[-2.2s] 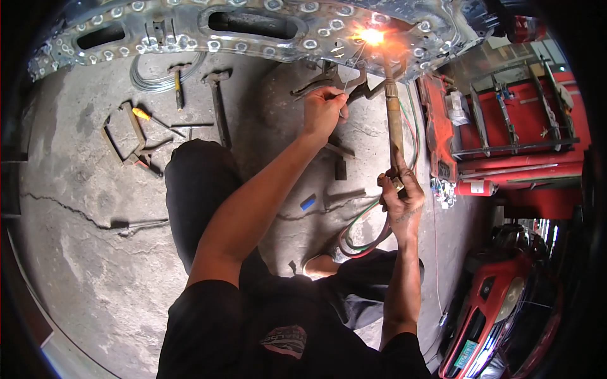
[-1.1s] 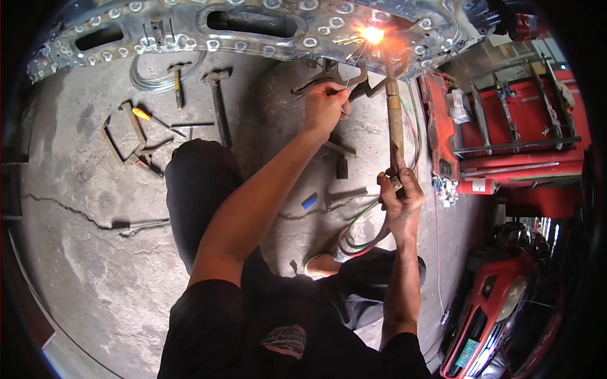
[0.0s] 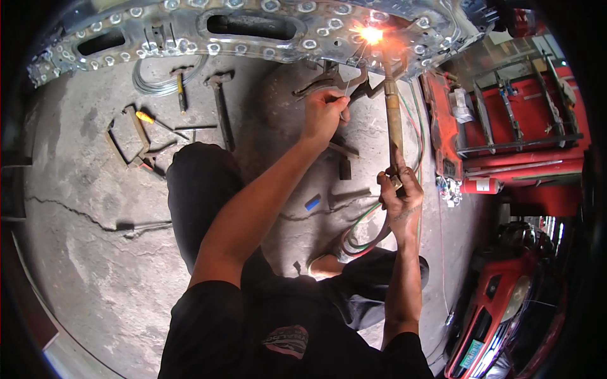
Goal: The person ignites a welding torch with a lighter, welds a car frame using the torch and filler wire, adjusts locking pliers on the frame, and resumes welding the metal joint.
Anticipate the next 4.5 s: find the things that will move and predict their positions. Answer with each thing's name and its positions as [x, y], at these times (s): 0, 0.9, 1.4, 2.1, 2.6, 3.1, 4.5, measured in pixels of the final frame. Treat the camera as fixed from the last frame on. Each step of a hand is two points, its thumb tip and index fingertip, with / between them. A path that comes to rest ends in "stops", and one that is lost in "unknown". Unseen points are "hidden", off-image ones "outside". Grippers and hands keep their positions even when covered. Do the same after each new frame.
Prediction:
brass welding torch: [395, 128] [442, 213] [448, 211] [454, 219] [450, 225] [450, 220] [449, 211]
thin filler wire: [347, 87] [281, 195] [286, 200] stops
small metal-handled hammer: [349, 196] [349, 196] [350, 199] [326, 154] [320, 51] [326, 33] [307, 47]
left hand: [347, 98]/[348, 103] [279, 168]/[278, 162] [340, 199]/[336, 202] [333, 158]/[337, 139] [336, 67]/[327, 54] [341, 50]/[337, 41] [340, 61]/[334, 52]
right hand: [383, 178]/[397, 152] [441, 231]/[440, 221] [453, 223]/[446, 219] [452, 237]/[448, 227] [451, 241]/[447, 231] [448, 238]/[446, 229] [448, 231]/[446, 223]

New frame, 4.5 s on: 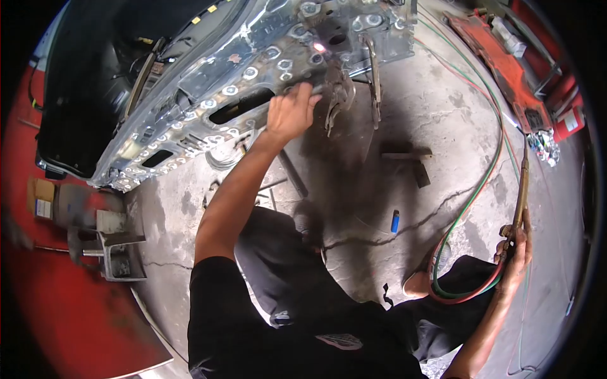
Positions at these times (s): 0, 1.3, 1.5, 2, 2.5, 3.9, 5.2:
brass welding torch: [522, 194] [510, 195] [507, 191] [509, 189] [508, 192] [426, 195] [369, 136]
thin filler wire: [370, 226] [368, 224] [368, 225] [358, 237] [375, 210] [368, 210] [294, 122]
small metal-handled hammer: [303, 87] [319, 198] stops
left hand: [317, 93]/[308, 88] [354, 209]/[350, 203] [359, 213]/[354, 209] [357, 217]/[355, 211] [361, 218]/[361, 213] [367, 223]/[370, 223] [292, 129]/[295, 123]
right hand: [522, 226]/[524, 210] [513, 215]/[512, 203] [511, 215]/[510, 204] [514, 220]/[512, 205] [511, 222]/[510, 209] [421, 271]/[433, 236] [380, 201]/[379, 171]

